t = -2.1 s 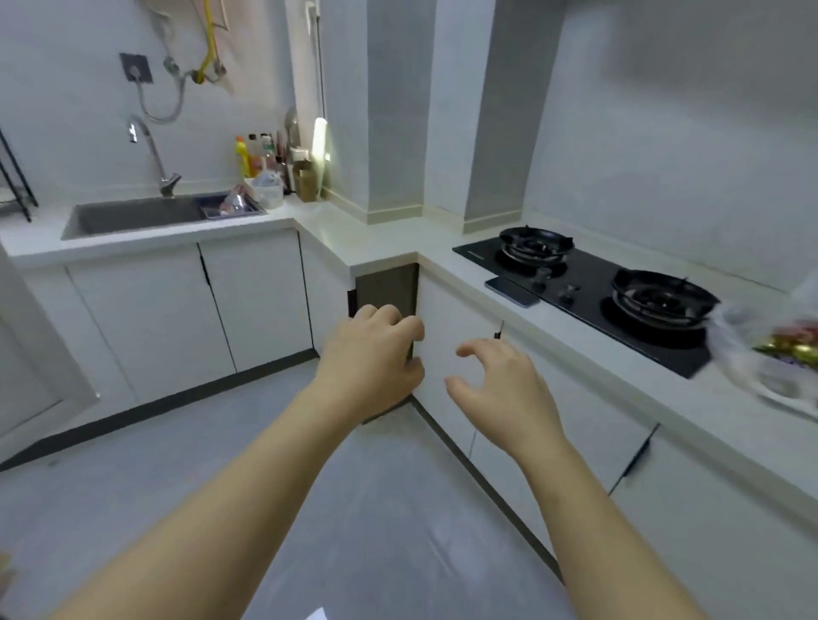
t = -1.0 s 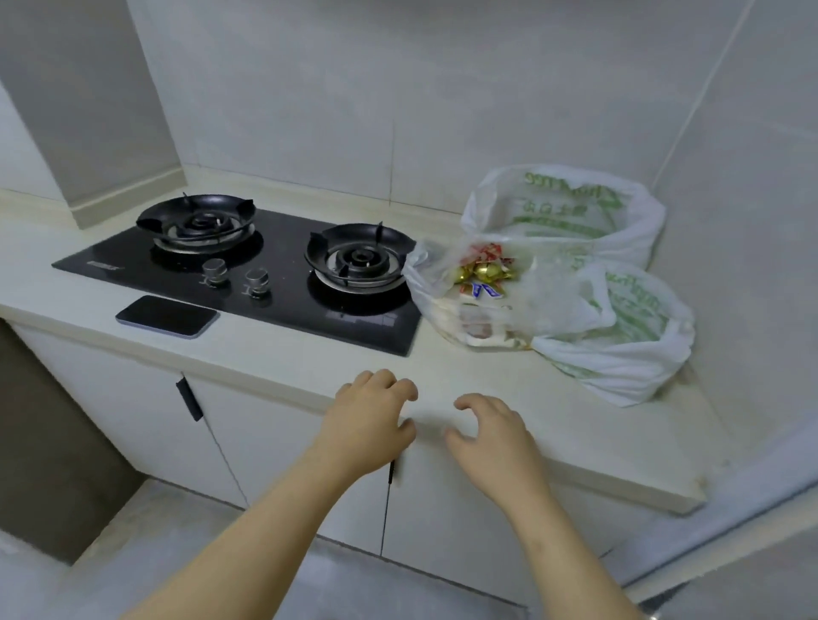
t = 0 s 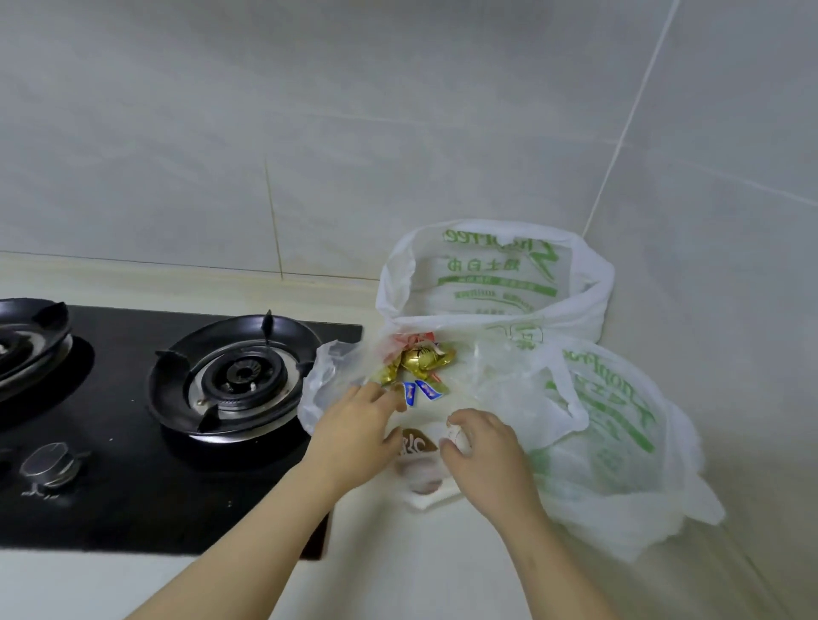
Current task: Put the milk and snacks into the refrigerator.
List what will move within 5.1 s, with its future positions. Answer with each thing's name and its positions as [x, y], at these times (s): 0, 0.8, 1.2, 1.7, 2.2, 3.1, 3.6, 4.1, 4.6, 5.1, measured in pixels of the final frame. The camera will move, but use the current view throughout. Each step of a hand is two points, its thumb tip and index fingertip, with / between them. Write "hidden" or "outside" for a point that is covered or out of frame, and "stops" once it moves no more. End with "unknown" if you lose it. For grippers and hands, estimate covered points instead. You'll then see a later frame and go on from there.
gold foil snack packet: [391, 371] [391, 371] [391, 371] [395, 362] [408, 373] [402, 384] [406, 374] [404, 375] [401, 372] [325, 363]
gold foil snack packet: [426, 359] [426, 359] [426, 359] [419, 365] [426, 386] [429, 403] [438, 383] [437, 373] [448, 368] [381, 368]
left hand: [399, 421]/[407, 395] [384, 395]/[392, 365] [406, 385]/[408, 342] [401, 377]/[386, 357] [390, 398]/[392, 377] [404, 406]/[389, 375] [404, 383]/[404, 354] [408, 385]/[388, 367] [408, 392]/[390, 368] [340, 395]/[317, 361]
right hand: [446, 433]/[446, 410] [433, 354]/[425, 340] [415, 365]/[409, 333] [408, 379]/[419, 355] [416, 396]/[427, 364] [412, 429]/[429, 390] [436, 398]/[427, 374] [434, 381]/[425, 359] [447, 365]/[446, 369] [375, 364]/[374, 356]

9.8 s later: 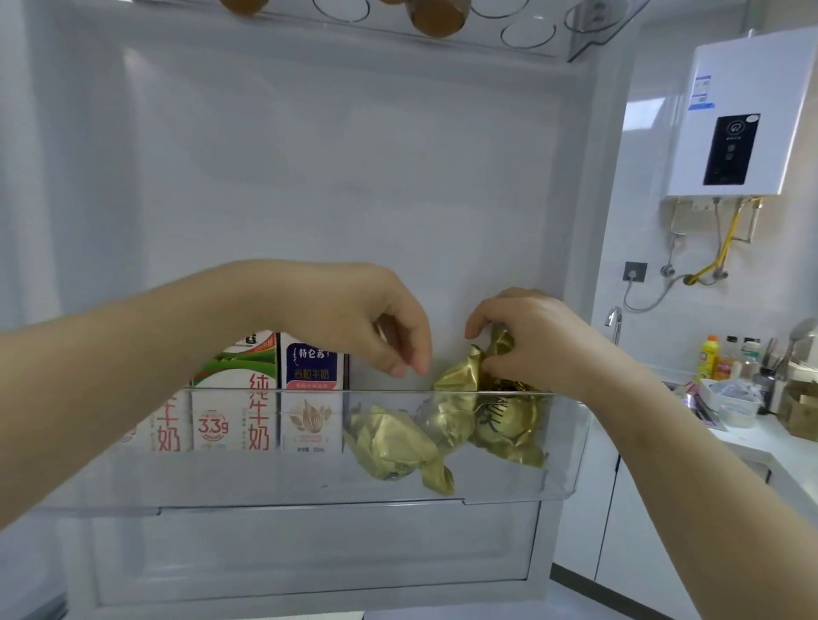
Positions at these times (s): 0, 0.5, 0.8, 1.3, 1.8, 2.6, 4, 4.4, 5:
gold foil snack packet: [395, 446] [396, 437] [393, 408] [395, 420] stops
left hand: [412, 377]/[432, 377] [410, 401]/[410, 401] [393, 334]/[391, 345] [442, 340]/[439, 341] [497, 349]/[495, 357] unknown
right hand: [484, 351]/[459, 330] [463, 359]/[459, 330] [463, 348]/[461, 329] [474, 326]/[476, 330] [536, 370]/[534, 359] unknown

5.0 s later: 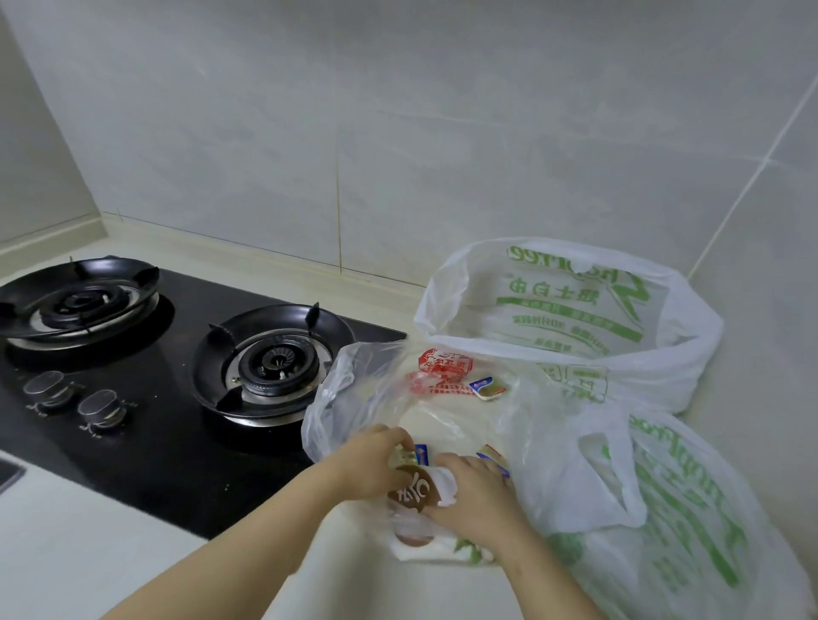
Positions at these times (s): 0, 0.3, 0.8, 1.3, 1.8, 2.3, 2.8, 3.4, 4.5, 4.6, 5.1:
desiccated coconut pouch: [419, 499] [417, 496] [420, 495] [437, 429] [411, 395] [389, 387] [78, 494] hidden hidden hidden hidden
left hand: [410, 470]/[414, 443] [401, 496]/[404, 447] [388, 463]/[392, 454] [405, 389]/[393, 376] [387, 341]/[392, 337] [358, 376]/[356, 394] [10, 475]/[3, 513] unknown
right hand: [421, 499]/[432, 452] [415, 505]/[428, 459] [420, 497]/[443, 476] [464, 423]/[472, 438] [442, 397]/[431, 413] [394, 386]/[397, 375] [9, 518]/[25, 528] unknown

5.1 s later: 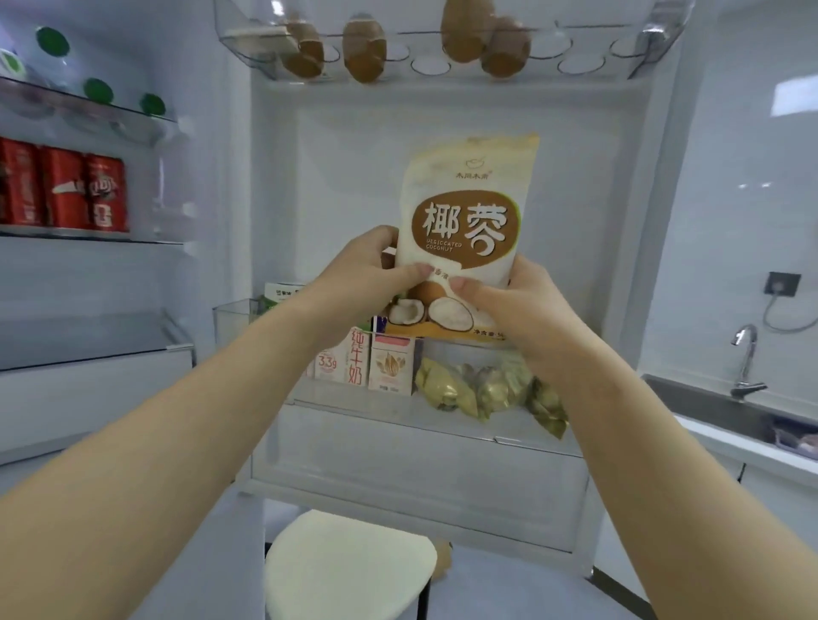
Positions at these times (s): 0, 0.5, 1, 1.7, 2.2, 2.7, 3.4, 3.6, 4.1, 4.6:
desiccated coconut pouch: [460, 238] [472, 281] [507, 330] [504, 336] [520, 354] [513, 355] [513, 355] [513, 355] hidden hidden
left hand: [430, 258]/[425, 241] [457, 293]/[463, 284] [441, 364]/[460, 363] [459, 350]/[461, 345] [466, 313]/[460, 319] [471, 305]/[471, 307] [778, 484]/[789, 454] outside unknown
right hand: [448, 273]/[458, 252] [491, 292]/[490, 281] [537, 305]/[525, 300] [525, 287]/[534, 279] [582, 330]/[575, 323] [568, 321]/[561, 313] outside outside unknown

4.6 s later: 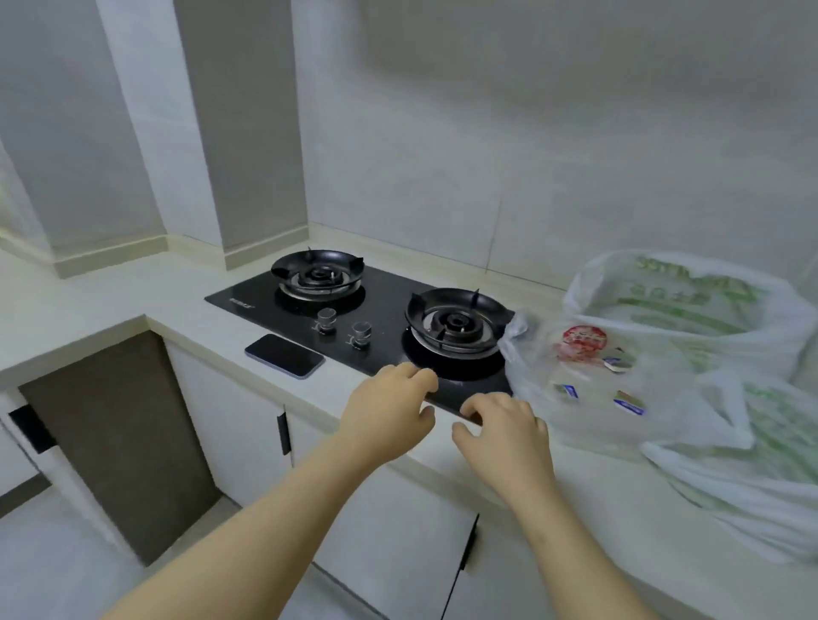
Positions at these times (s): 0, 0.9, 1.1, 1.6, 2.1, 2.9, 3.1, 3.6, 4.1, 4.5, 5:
small blue and gold butter portion: [565, 391] [565, 391] [565, 391] [574, 395] [569, 378] [553, 348] [529, 326] [354, 343] outside hidden hidden
small blue and gold butter portion: [629, 403] [629, 403] [629, 403] [624, 394] [609, 383] [591, 355] [570, 332] [416, 336] outside hidden hidden
left hand: [434, 394]/[436, 374] [562, 343]/[568, 335] [573, 366]/[577, 358] [574, 402]/[571, 384] [564, 386]/[567, 368] [549, 340]/[546, 354] [522, 319]/[523, 323] [345, 333]/[349, 332] outside unknown
right hand: [458, 413]/[458, 397] [594, 371]/[593, 368] [615, 378]/[612, 372] [629, 403]/[624, 396] [600, 392]/[599, 373] [584, 362]/[583, 351] [559, 339]/[560, 328] [407, 340]/[397, 329] outside unknown

